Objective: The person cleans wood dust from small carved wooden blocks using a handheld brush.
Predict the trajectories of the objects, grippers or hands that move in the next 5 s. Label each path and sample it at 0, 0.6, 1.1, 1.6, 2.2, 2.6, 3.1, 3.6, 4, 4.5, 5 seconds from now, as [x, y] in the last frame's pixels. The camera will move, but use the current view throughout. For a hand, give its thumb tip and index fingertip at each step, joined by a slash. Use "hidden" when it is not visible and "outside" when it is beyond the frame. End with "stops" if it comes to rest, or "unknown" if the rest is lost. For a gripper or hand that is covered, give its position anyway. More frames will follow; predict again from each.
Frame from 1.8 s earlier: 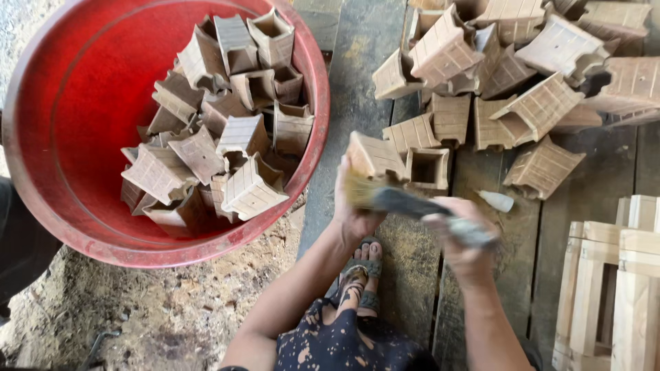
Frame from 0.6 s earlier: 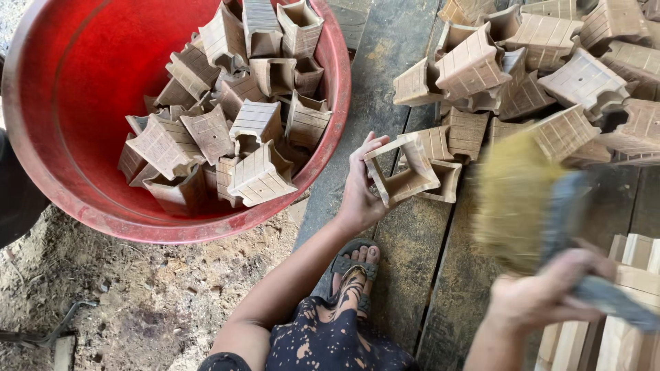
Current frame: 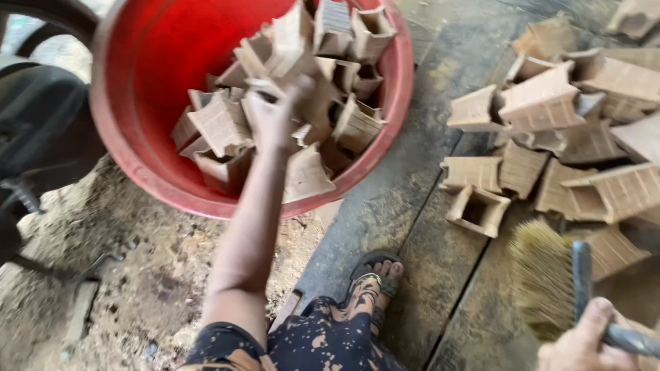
handheld bristle brush: [572, 286] [608, 305] [626, 308] [591, 262] [563, 272] [588, 262] [551, 268] [514, 276] [543, 285] [524, 257] [522, 274]
carved hollow wooden block: [284, 82] [253, 66] stops
carved hollow wooden block: [477, 211] [477, 211] [481, 218] [505, 216] [502, 193] [484, 206] [466, 202] [466, 203] [436, 223] [465, 201] [457, 201]
left hand: [302, 83]/[271, 85] [432, 160]/[447, 169] [480, 220]/[481, 216] [494, 212]/[502, 202] [489, 173]/[474, 170] [460, 195]/[465, 198] [453, 191]/[451, 194] [454, 204]/[454, 198] [435, 213]/[428, 225] [445, 192]/[450, 197] [436, 192]/[442, 195]
right hand: [611, 298]/[580, 335] [647, 329]/[637, 330] [651, 331]/[650, 331] [597, 287]/[605, 287] [579, 293]/[588, 294] [584, 283]/[598, 281] [556, 285]/[567, 286] [526, 290]/[536, 295] [565, 300]/[566, 300] [538, 284]/[546, 283] [524, 290]/[534, 292]

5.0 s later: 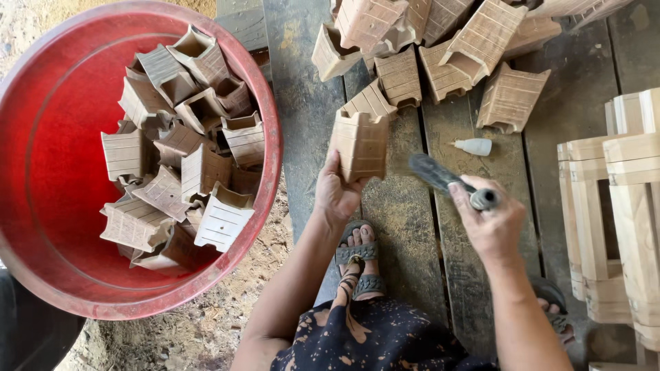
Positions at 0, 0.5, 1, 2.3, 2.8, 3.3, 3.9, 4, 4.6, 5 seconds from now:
handheld bristle brush: [435, 177] [451, 177] [446, 179] [453, 179] [433, 161] [414, 177] [410, 184] [432, 186] [447, 160] [433, 145]
carved hollow wooden block: [361, 145] [352, 155] [364, 165] [371, 171] [381, 178] [366, 154] [368, 154] [366, 157] [383, 175] [394, 156]
left hand: [336, 152]/[347, 149] [336, 159]/[344, 156] [333, 158]/[349, 169] [360, 177]/[372, 178] [360, 174]/[369, 171] [338, 160]/[353, 146] [331, 162]/[352, 143] [341, 168]/[355, 149] [375, 197]/[379, 183] [374, 173]/[373, 148]
right hand: [445, 190]/[454, 186] [473, 180]/[481, 178] [464, 182]/[472, 181] [472, 182]/[482, 181] [443, 175]/[451, 175] [430, 177]/[440, 180] [429, 185]/[441, 189] [452, 189]/[467, 191] [481, 164]/[478, 163] [449, 167]/[450, 156]

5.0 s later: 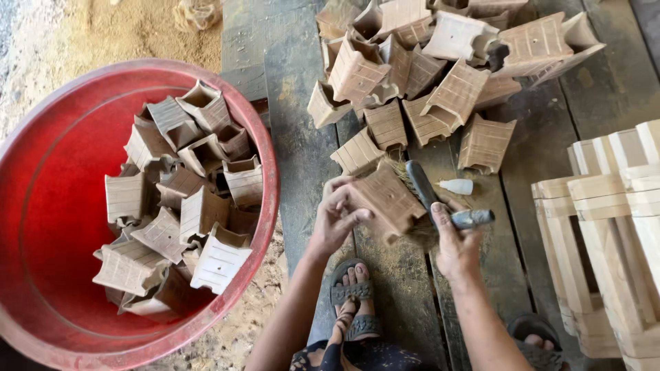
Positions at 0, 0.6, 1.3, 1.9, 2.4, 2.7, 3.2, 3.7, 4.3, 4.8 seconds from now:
handheld bristle brush: [420, 193] [465, 195] [425, 196] [386, 205] [401, 212] [388, 223] [392, 212] [415, 211] [409, 211] [424, 209]
carved hollow wooden block: [386, 202] [360, 214] [354, 216] [338, 214] [341, 200] [329, 211] [336, 214] [339, 202] [348, 216] [336, 211]
left hand: [369, 217]/[367, 195] [347, 216]/[346, 175] [327, 204]/[335, 174] [312, 201]/[314, 175] [310, 198]/[314, 176] [308, 209]/[330, 191] [311, 202]/[328, 180] [313, 198]/[332, 183] [318, 205]/[348, 186] [311, 202]/[338, 190]
right hand: [435, 212]/[435, 202] [489, 204]/[477, 205] [462, 199]/[463, 195] [431, 196]/[434, 198] [423, 217]/[427, 214] [418, 233]/[418, 222] [417, 205]/[425, 204] [433, 216]/[434, 216] [467, 211]/[457, 208] [447, 215]/[450, 210]

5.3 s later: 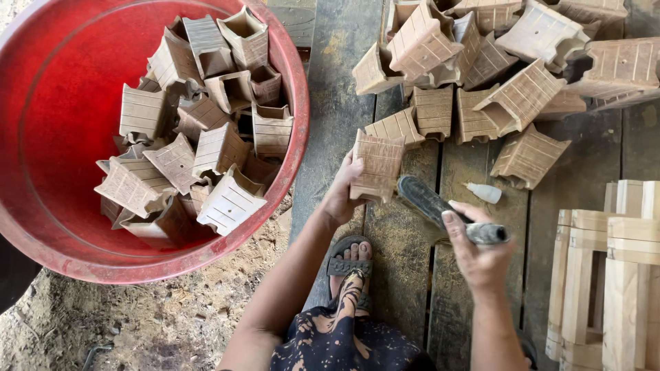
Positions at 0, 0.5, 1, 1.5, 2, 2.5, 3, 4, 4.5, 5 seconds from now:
handheld bristle brush: [428, 203] [478, 181] [439, 197] [529, 171] [565, 167] [470, 200] [406, 185] [496, 209] [484, 187] [469, 157]
carved hollow wooden block: [376, 166] [366, 177] [367, 162] [395, 164] [384, 166] [375, 164] [383, 174] [153, 119] [81, 148] [110, 109]
carved hollow wooden block: [173, 162] [173, 162] [173, 162] [173, 162] [173, 162] [173, 162] [173, 162] [173, 162] [173, 162] [150, 153]
left hand: [358, 160]/[370, 150] [347, 167]/[372, 158] [342, 154]/[373, 151] [401, 195]/[374, 149] [386, 187]/[358, 146] [378, 182]/[348, 143] [375, 193]/[369, 157] [152, 133]/[139, 123] [133, 142]/[112, 126] [131, 151]/[140, 148]
right hand: [448, 209]/[453, 205] [488, 190]/[492, 187] [460, 211]/[460, 203] [556, 199]/[553, 198] [606, 188]/[609, 195] [508, 220]/[518, 213] [432, 186]/[439, 191] [527, 205]/[533, 226] unknown

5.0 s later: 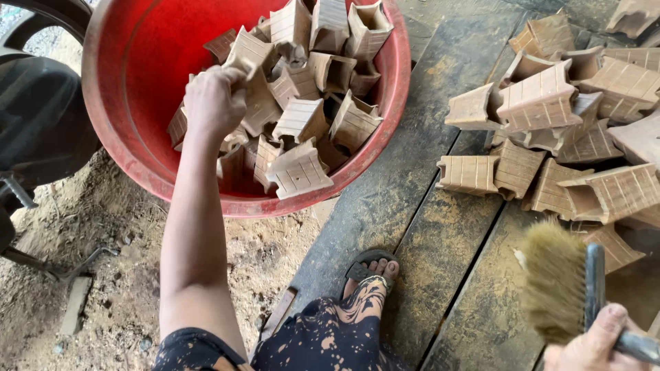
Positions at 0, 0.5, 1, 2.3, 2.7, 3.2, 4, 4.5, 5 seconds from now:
handheld bristle brush: [558, 235] [568, 190] [536, 252] [548, 298] [556, 260] [515, 247] [531, 259] [507, 272] [478, 263]
carved hollow wooden block: [256, 101] [427, 153] [298, 74] [273, 98] stops
carved hollow wooden block: [468, 173] [468, 173] [468, 173] [472, 212] [476, 221] [456, 216] [453, 217] [435, 212] [445, 226]
left hand: [242, 92]/[250, 93] [412, 158]/[423, 149] [284, 88]/[285, 80] [468, 214]/[463, 182] [471, 250]/[471, 186] [460, 246]/[454, 185] [453, 240]/[447, 183] [429, 238]/[423, 183] [436, 251]/[436, 202]

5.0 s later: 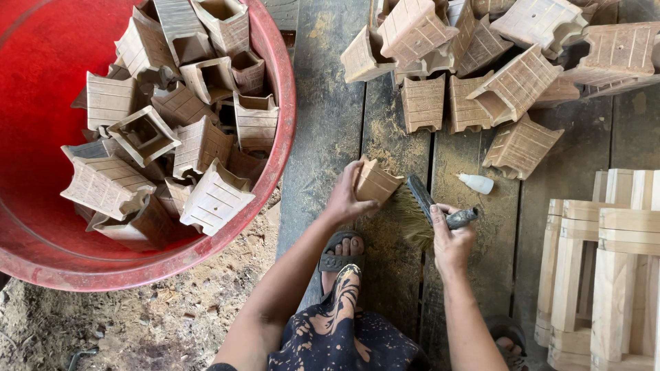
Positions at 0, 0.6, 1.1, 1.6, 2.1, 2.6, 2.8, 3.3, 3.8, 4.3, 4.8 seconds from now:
handheld bristle brush: [421, 202] [419, 188] [420, 186] [444, 181] [439, 191] [462, 187] [432, 189] [423, 201] [441, 177] [432, 182] [433, 180]
carved hollow wooden block: [377, 181] [376, 174] [367, 172] [377, 165] [379, 176] [367, 178] [368, 175] [364, 167] [374, 173] [369, 171] [368, 169]
left hand: [380, 208]/[362, 161] [384, 196]/[360, 150] [379, 194]/[350, 151] [380, 195]/[344, 145] [366, 181]/[364, 154] [343, 161]/[367, 166] [346, 162]/[373, 165] [344, 158]/[361, 148] [385, 198]/[358, 137] [378, 195]/[351, 138] [383, 199]/[359, 137]
right hand: [432, 211]/[434, 210] [449, 191]/[456, 193] [449, 200]/[457, 201] [460, 196]/[464, 195] [447, 203]/[453, 198] [483, 200]/[493, 196] [460, 202]/[461, 200] [456, 212]/[460, 205] [455, 188]/[465, 189] [446, 193]/[456, 193] [449, 193]/[457, 194]

